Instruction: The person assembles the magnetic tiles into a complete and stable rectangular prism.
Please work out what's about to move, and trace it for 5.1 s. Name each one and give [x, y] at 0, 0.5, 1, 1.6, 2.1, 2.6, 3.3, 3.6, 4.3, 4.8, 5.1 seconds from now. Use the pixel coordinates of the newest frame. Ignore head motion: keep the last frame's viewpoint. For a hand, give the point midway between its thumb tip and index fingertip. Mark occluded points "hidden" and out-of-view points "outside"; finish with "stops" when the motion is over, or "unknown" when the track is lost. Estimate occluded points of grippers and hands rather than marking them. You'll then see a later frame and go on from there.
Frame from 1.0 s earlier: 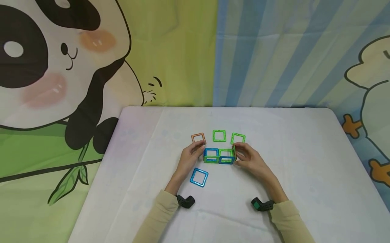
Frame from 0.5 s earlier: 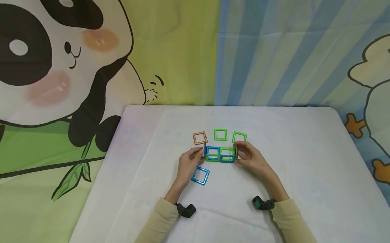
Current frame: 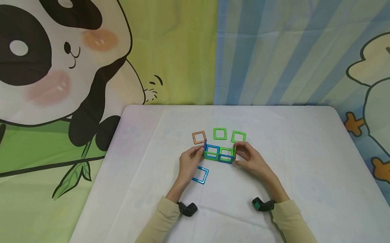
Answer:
green square magnetic tile: [239, 136] [239, 136] [239, 136] [239, 136] [237, 137] [236, 138] [237, 139] [237, 141] [228, 148] [225, 148] [224, 148]
left hand: [202, 148] [202, 144] [207, 141] stops
right hand: [233, 155] [231, 164] [222, 176] [229, 164] [236, 143] [234, 138] [235, 138] [235, 140] [227, 148] [223, 149] [223, 148]

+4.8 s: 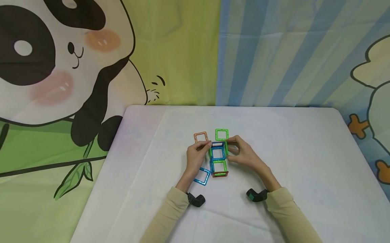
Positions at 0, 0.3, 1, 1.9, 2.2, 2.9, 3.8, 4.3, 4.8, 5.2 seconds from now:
green square magnetic tile: [222, 134] [222, 134] [222, 134] [223, 135] [228, 137] [234, 144] [232, 161] [229, 163] stops
right hand: [225, 150] [225, 149] [226, 136] [222, 135] [227, 136] [232, 144] [232, 163] [229, 165] stops

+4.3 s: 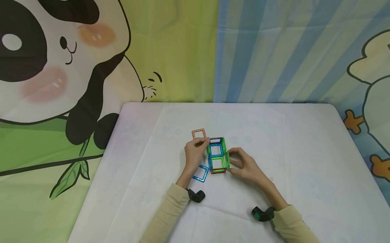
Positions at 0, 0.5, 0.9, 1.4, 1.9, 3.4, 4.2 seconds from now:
left hand: [208, 140] [208, 140] [208, 139] [202, 141] [199, 137] stops
right hand: [227, 162] [227, 162] [226, 162] [228, 163] [228, 163] [232, 158] [236, 146]

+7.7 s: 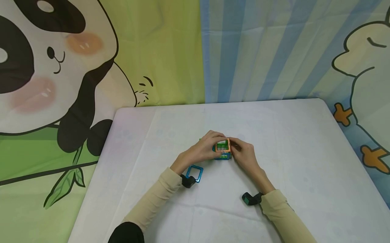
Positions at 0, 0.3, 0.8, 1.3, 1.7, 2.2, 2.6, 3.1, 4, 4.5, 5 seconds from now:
blue square magnetic tile: [194, 173] [194, 173] [194, 173] [194, 173] [194, 173] [194, 173] [196, 174] [197, 174] [198, 173] [204, 169] [202, 153]
left hand: [223, 147] [223, 146] [224, 147] [223, 146] [218, 148] [207, 169] [197, 171] [197, 173] [197, 173] [205, 171] [204, 155]

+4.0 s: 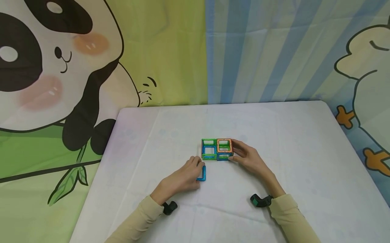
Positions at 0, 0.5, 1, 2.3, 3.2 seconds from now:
blue square magnetic tile: [200, 173] [206, 169] [204, 153] [209, 146] [206, 143]
left hand: [200, 173] [207, 171] [206, 155] [210, 146] [201, 145]

